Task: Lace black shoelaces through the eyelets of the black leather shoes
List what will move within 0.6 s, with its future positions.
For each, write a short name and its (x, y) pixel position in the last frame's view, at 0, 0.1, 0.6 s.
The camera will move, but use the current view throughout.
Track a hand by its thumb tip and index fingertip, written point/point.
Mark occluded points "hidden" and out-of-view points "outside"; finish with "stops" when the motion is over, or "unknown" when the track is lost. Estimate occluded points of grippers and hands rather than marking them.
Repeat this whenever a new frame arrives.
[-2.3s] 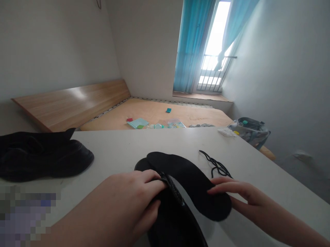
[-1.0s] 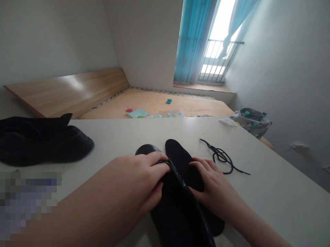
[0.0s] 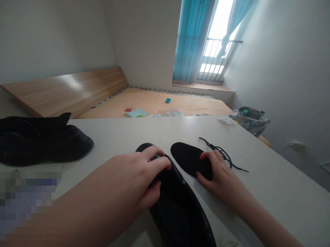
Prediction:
black insole: (199, 166) (201, 176) (214, 201)
right hand: (199, 174)/(200, 162) (199, 183)/(200, 165) (233, 227)/(217, 199)

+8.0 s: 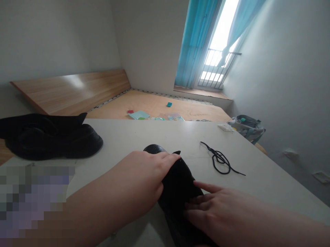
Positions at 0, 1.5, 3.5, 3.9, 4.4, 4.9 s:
black leather shoe: (178, 196) (185, 192) (189, 187) (194, 195) (188, 189) (188, 189)
black shoelace: (220, 158) (220, 158) (197, 166) (205, 164) (160, 122) (190, 137)
left hand: (159, 175)/(180, 165) (170, 187)/(186, 170) (182, 205)/(185, 208) (194, 166)/(195, 178) (147, 115)/(154, 121) unknown

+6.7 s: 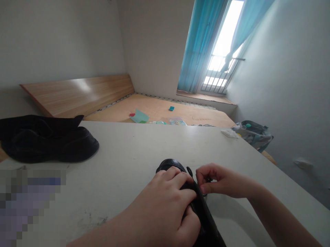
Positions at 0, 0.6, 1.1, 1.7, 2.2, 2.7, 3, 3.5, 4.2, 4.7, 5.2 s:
black leather shoe: (200, 209) (196, 211) (188, 205) (187, 205) (185, 204) (187, 205) (186, 205) (178, 208) (177, 210) stops
black shoelace: (204, 189) (204, 179) (208, 185) (207, 191) (207, 191) (206, 192) (193, 176) (177, 179) (176, 183) (177, 181) (176, 175)
left hand: (190, 210)/(198, 206) (184, 183)/(205, 189) (174, 176)/(168, 180) (176, 176)/(170, 182) (159, 175)/(159, 185) (162, 194)/(161, 193) (165, 192)/(166, 193) (162, 188)/(172, 184) (164, 187)/(172, 185) (164, 189)/(170, 188) (166, 191)/(171, 195)
right hand: (197, 191)/(205, 191) (209, 180)/(201, 191) (225, 138)/(221, 147) (193, 165)/(188, 172) (189, 169)/(184, 176) (186, 172)/(184, 180) (189, 177)/(185, 182) (180, 196)/(170, 204) (180, 196)/(171, 203) (179, 198)/(168, 203) (175, 196)/(169, 199)

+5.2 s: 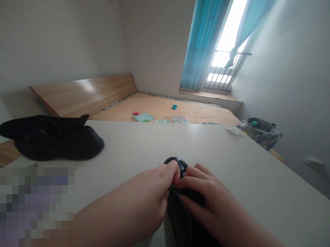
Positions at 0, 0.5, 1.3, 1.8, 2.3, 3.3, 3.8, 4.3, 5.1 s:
black leather shoe: (180, 209) (199, 210) (201, 215) (198, 208) (194, 210) (194, 204) (202, 209) (198, 216) (195, 212)
black shoelace: (180, 173) (201, 185) (201, 182) (204, 185) (189, 173) hidden hidden (252, 180) (207, 159)
left hand: (171, 189)/(176, 193) (184, 191)/(197, 196) (197, 201)/(196, 204) (190, 186)/(189, 202) (191, 184)/(183, 205) (180, 180)/(189, 177) (194, 209)/(193, 189) (186, 189)/(195, 181) (184, 146)/(178, 180)
right hand: (180, 194)/(174, 197) (228, 159)/(225, 177) (210, 179)/(204, 181) (207, 173)/(197, 167) (199, 187)/(190, 184) unknown

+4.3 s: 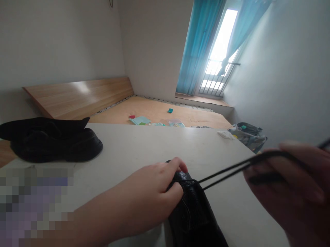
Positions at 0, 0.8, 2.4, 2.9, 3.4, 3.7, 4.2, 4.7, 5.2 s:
black leather shoe: (192, 208) (189, 204) (189, 204) (188, 203) (188, 205) (189, 205) (186, 203) (189, 203) (188, 206)
black shoelace: (232, 172) (198, 157) (186, 183) (187, 182) (185, 182) (184, 182) (185, 182) (193, 179) (191, 180)
left hand: (181, 181)/(188, 176) (180, 145)/(174, 172) unknown
right hand: (266, 160)/(248, 173) (227, 129)/(230, 135) (205, 196)/(211, 197) (206, 201)/(199, 191) (207, 195)/(198, 191) (205, 196)/(197, 190) (201, 207)/(191, 181) (211, 210)/(197, 198) (210, 203)/(196, 199)

